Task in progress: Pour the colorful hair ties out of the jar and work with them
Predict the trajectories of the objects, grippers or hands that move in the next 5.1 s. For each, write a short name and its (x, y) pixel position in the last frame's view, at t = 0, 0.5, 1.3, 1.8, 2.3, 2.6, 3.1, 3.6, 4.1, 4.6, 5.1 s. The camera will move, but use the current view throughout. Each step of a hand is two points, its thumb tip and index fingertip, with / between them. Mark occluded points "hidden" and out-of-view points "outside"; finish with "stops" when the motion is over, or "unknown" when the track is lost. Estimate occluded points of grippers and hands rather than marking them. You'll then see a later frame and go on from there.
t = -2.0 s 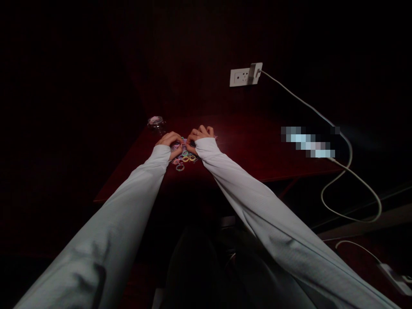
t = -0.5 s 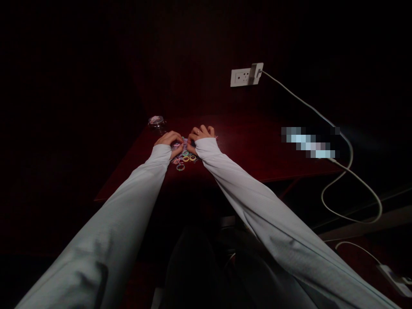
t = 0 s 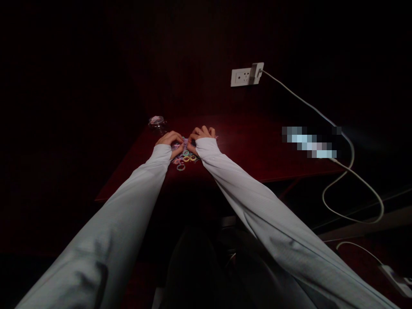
left hand: (183, 144)/(181, 144) (180, 144)/(178, 143) (177, 142)/(173, 140) (173, 141)/(171, 139) (173, 140)/(171, 139) (173, 140)/(171, 139) (180, 143)/(180, 142) stops
right hand: (187, 142)/(189, 143) (187, 142)/(189, 143) (196, 139)/(195, 139) (199, 138)/(198, 139) (201, 136)/(201, 137) (203, 136)/(202, 136) (188, 140)/(189, 142) (185, 142)/(186, 139) (182, 147)/(181, 145) (183, 142)/(184, 144) (187, 139)/(186, 141)

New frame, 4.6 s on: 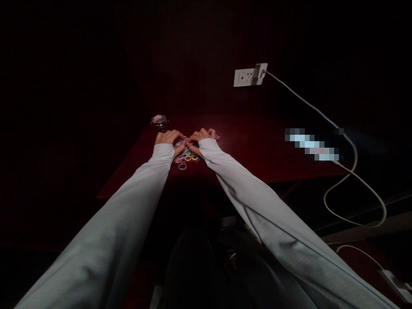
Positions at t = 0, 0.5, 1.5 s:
right hand: (185, 142)/(186, 144) (189, 139)/(188, 141) (187, 132)/(190, 141)

